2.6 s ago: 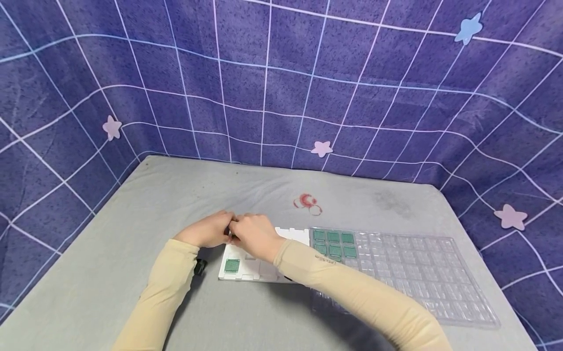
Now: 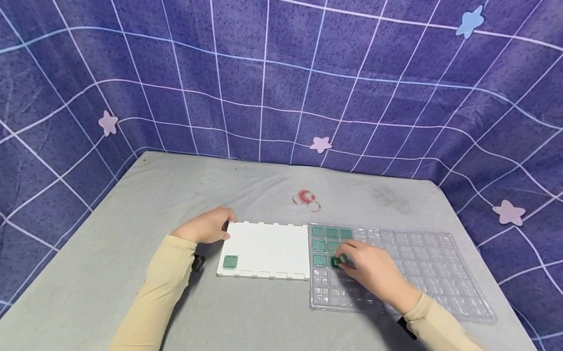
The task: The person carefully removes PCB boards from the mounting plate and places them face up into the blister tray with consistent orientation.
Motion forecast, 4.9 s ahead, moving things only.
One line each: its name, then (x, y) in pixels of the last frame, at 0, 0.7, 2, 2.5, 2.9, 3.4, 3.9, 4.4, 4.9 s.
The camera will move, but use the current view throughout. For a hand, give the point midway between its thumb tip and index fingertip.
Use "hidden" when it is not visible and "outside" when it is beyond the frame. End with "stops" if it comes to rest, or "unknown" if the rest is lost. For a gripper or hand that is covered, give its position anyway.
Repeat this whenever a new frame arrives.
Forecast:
small green square PCB: (337, 261) (351, 266) (351, 264) hidden hidden hidden (351, 263) stops
right hand: (333, 263) (346, 270) (347, 262) (338, 260) (325, 257) (295, 257) (260, 259) (234, 257) (226, 263)

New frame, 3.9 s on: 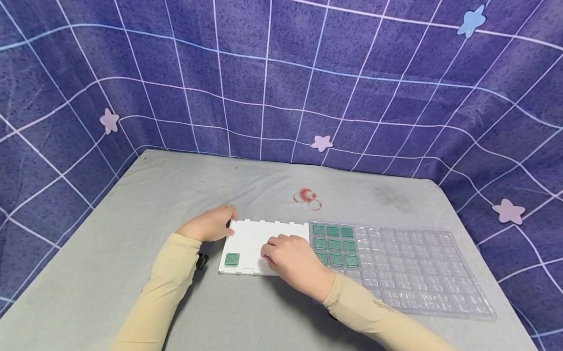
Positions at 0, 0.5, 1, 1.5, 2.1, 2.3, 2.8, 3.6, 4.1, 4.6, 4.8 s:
small green square PCB: (231, 259) (231, 259) (229, 261) (229, 260) (231, 259) (233, 260) (241, 263) (275, 264) (305, 265) (328, 267) (336, 270)
right hand: (262, 256) (235, 255) (228, 261) (228, 261) (233, 259) (235, 258) (241, 264) (271, 267) (299, 269) (322, 270) (329, 273)

